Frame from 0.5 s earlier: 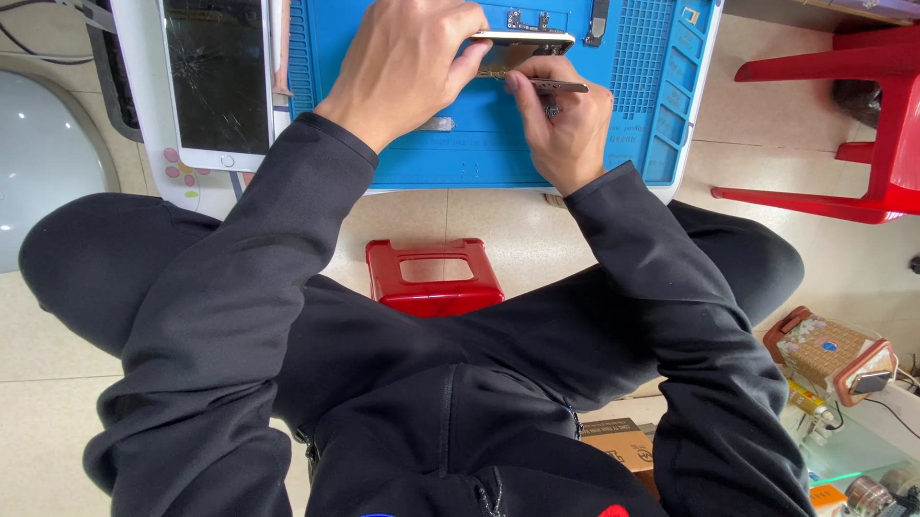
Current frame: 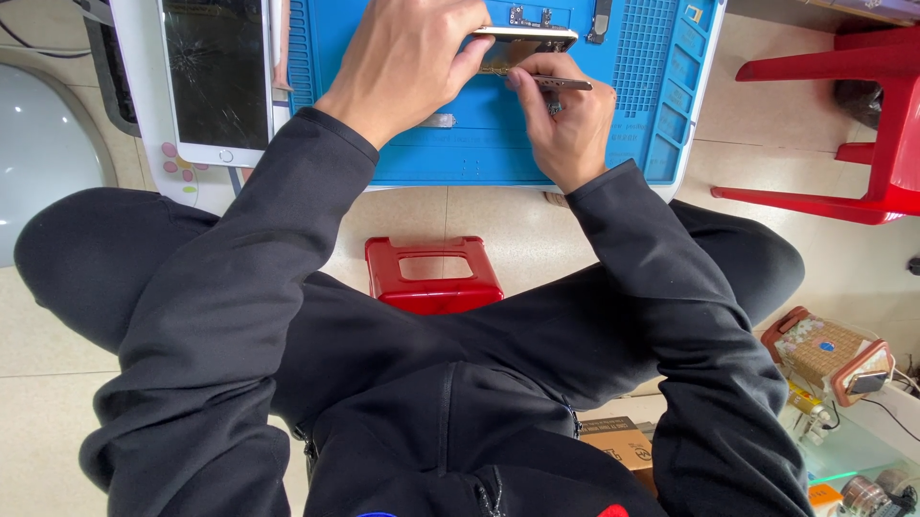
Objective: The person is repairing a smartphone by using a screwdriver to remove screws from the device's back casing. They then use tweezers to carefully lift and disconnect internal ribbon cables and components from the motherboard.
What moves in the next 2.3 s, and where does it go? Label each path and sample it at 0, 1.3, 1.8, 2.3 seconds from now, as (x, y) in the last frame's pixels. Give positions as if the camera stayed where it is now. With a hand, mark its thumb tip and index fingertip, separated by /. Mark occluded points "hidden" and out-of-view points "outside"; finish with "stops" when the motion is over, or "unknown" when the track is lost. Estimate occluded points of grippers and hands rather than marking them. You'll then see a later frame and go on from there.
right hand: (515, 70)/(517, 75) (504, 84)/(508, 84) (503, 86)/(507, 83) (513, 85)/(517, 85)

